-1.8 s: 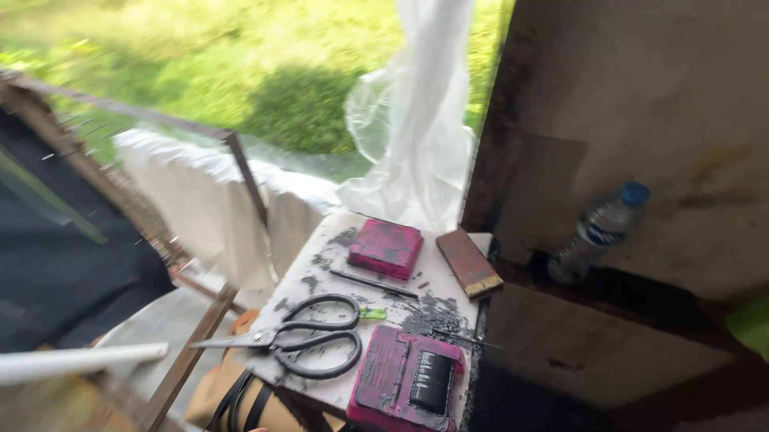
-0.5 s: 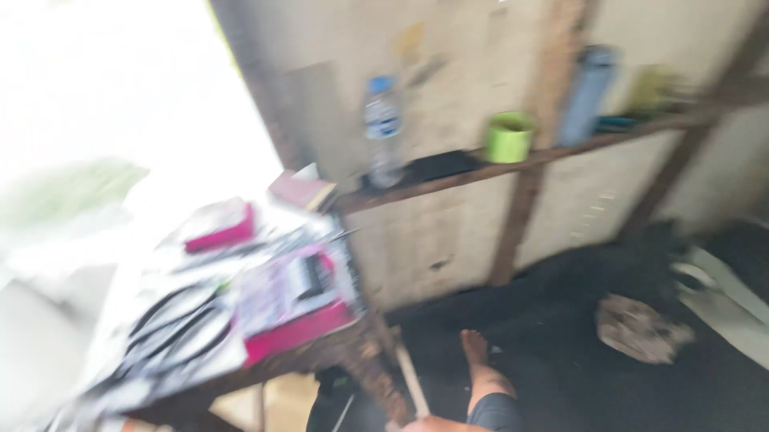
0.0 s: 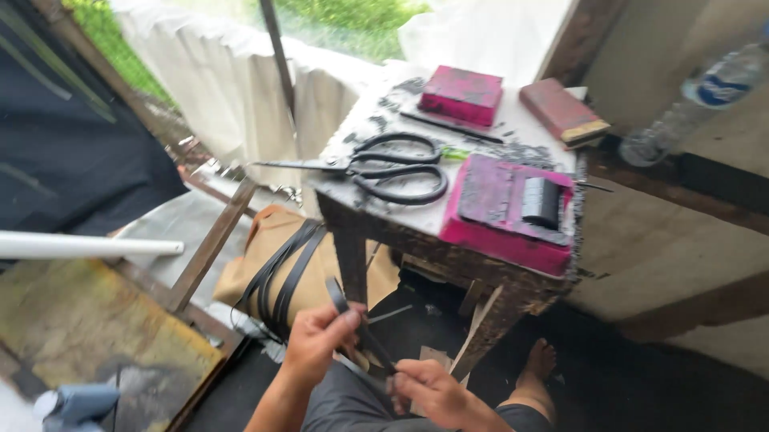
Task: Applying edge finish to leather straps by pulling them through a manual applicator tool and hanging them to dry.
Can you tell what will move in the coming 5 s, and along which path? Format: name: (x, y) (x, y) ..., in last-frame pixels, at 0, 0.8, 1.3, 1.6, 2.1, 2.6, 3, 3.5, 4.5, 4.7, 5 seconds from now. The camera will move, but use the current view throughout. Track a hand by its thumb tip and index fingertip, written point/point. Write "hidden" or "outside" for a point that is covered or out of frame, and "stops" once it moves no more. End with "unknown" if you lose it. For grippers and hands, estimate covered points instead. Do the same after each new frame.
black leather strap: (374, 344) (379, 322) (250, 336) (330, 363) (490, 383) (464, 325) (416, 316) (311, 232) outside outside outside
left hand: (355, 315)/(364, 311) (271, 250)/(276, 245) (102, 306)/(112, 310) (249, 339)/(250, 330) (482, 385)/(488, 380) (418, 317)/(421, 308) (376, 304)/(380, 294) (281, 231)/(289, 217) outside outside outside
right hand: (394, 377)/(391, 394) (510, 401)/(508, 400) (562, 403)/(549, 382) (570, 392)/(562, 374) (495, 406)/(506, 384) (600, 386)/(592, 389) (628, 386)/(646, 422) (643, 413)/(634, 422) (571, 178)/(569, 161) (572, 184)/(572, 156) (562, 180)/(567, 159)

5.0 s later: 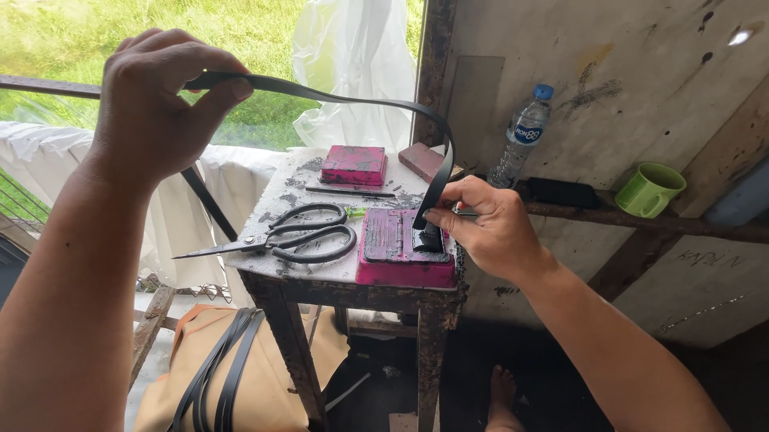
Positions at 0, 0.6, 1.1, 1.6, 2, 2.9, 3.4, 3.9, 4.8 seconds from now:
black leather strap: (267, 84) (248, 92) (215, 109) (172, 146) (208, 205) (342, 224) (394, 225) (438, 227) (289, 222)
left hand: (251, 83)/(244, 77) (231, 92)/(223, 83) (191, 112)/(188, 101) (150, 149)/(146, 138) (187, 200)/(194, 190) (317, 218)/(323, 215) (369, 223)/(371, 222) (424, 228)/(417, 229) (446, 223)/(444, 223)
right hand: (429, 217)/(427, 202) (432, 219)/(427, 200) (426, 217)/(409, 198) (413, 223)/(394, 205) (413, 227)/(396, 222) (430, 228)/(414, 226) (485, 229)/(472, 225) (533, 232)/(516, 228) (471, 221)/(465, 223)

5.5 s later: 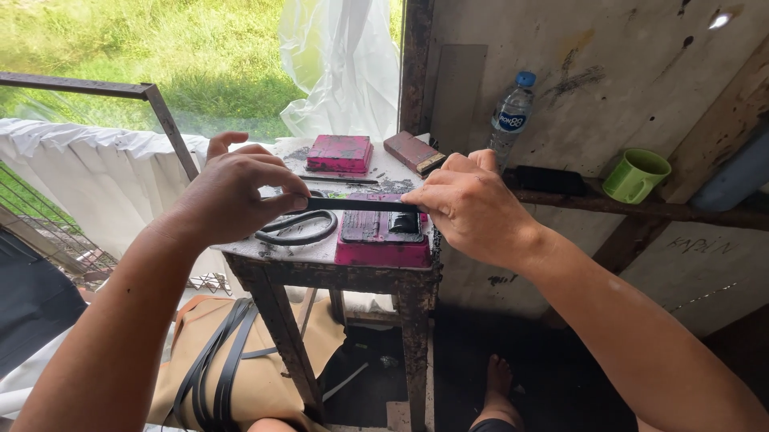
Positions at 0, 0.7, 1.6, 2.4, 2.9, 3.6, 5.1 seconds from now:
black leather strap: (330, 204) (402, 211) (440, 207) (336, 207) (393, 209) (450, 210) (377, 211)
left hand: (304, 201)/(308, 194) (377, 212)/(377, 211) (426, 202)/(423, 204) (294, 204)/(301, 197) (354, 209)/(356, 207) (419, 204)/(417, 202) (318, 208)/(325, 202)
right hand: (423, 201)/(409, 204) (495, 207)/(479, 208) (468, 210)/(452, 206) (436, 204)/(419, 206) (495, 204)/(479, 207) (545, 218)/(528, 213) (463, 207)/(446, 208)

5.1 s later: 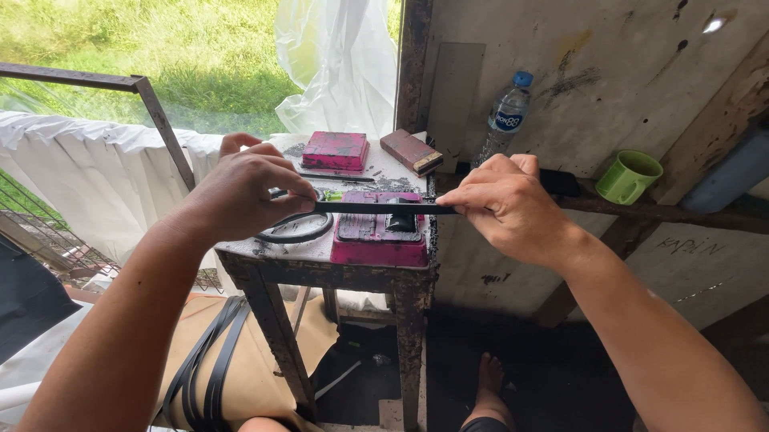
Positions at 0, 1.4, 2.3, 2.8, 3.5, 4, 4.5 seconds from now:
black leather strap: (373, 209) (483, 214) (390, 202) (396, 207) (488, 212) (507, 214) (517, 208)
left hand: (312, 205)/(319, 199) (445, 209)/(439, 206) (289, 199)/(291, 192) (302, 202)/(307, 195) (398, 208)/(394, 211) (417, 203)/(416, 202) (439, 194)/(435, 191)
right hand: (459, 206)/(442, 207) (529, 209)/(502, 204) (452, 200)/(434, 199) (464, 205)/(449, 206) (548, 218)/(536, 210) (567, 218)/(548, 212) (541, 199)/(513, 198)

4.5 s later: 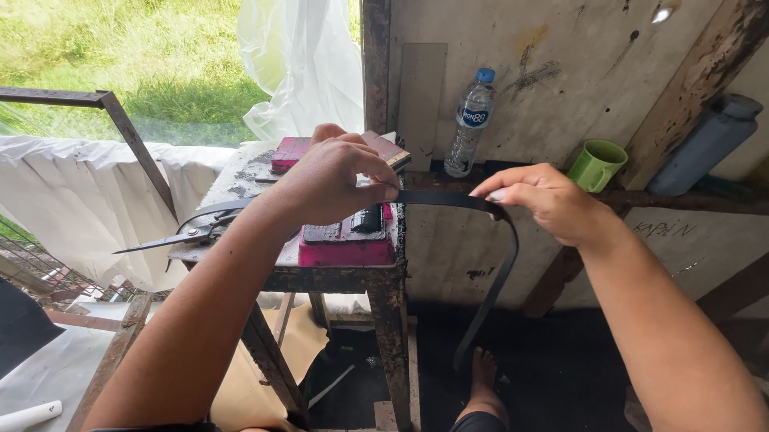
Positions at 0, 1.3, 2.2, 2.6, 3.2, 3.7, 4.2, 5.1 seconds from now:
black leather strap: (475, 203) (408, 207) (494, 209) (500, 211) (444, 205) (408, 204) (424, 206) (514, 206)
left hand: (397, 194)/(394, 191) (282, 210)/(289, 205) (376, 207)/(373, 210) (387, 200)/(386, 199) (365, 206)/(363, 200) (258, 207)/(261, 197) (274, 207)/(282, 202) (377, 207)/(372, 208)
right hand: (498, 193)/(473, 194) (439, 202)/(422, 203) (515, 208)/(505, 204) (527, 202)/(504, 207) (457, 202)/(440, 199) (425, 201)/(409, 199) (440, 202)/(425, 201) (526, 208)/(516, 201)

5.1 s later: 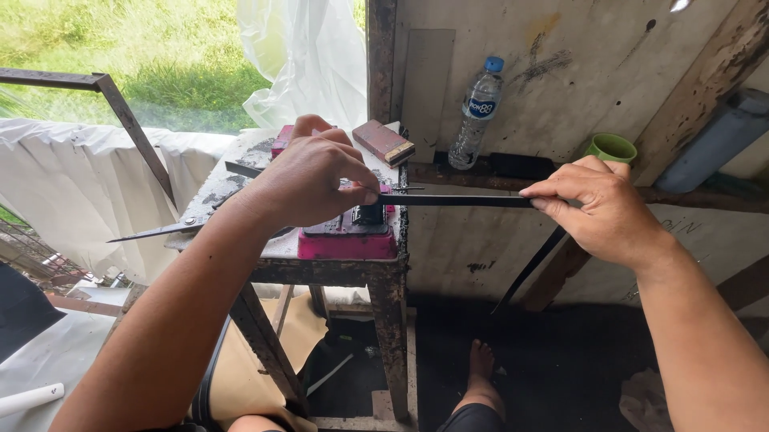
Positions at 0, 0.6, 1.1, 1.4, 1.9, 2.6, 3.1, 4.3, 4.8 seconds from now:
black leather strap: (523, 202) (535, 207) (506, 220) (481, 223) (445, 231) (513, 229) (533, 223) (500, 221) (464, 226)
left hand: (381, 199)/(375, 201) (401, 183)/(399, 185) (383, 191)/(379, 186) (305, 199)/(306, 190) (264, 198)/(272, 193) (347, 202)/(348, 200) (382, 199)/(378, 201) (310, 193)/(306, 190) (270, 198)/(274, 195)
right hand: (534, 203)/(524, 197) (540, 189)/(515, 196) (473, 197)/(457, 189) (456, 190)/(440, 187) (424, 195)/(408, 195) (491, 201)/(479, 194) (523, 201)/(512, 195) (471, 186)/(455, 185) (441, 188)/(425, 188)

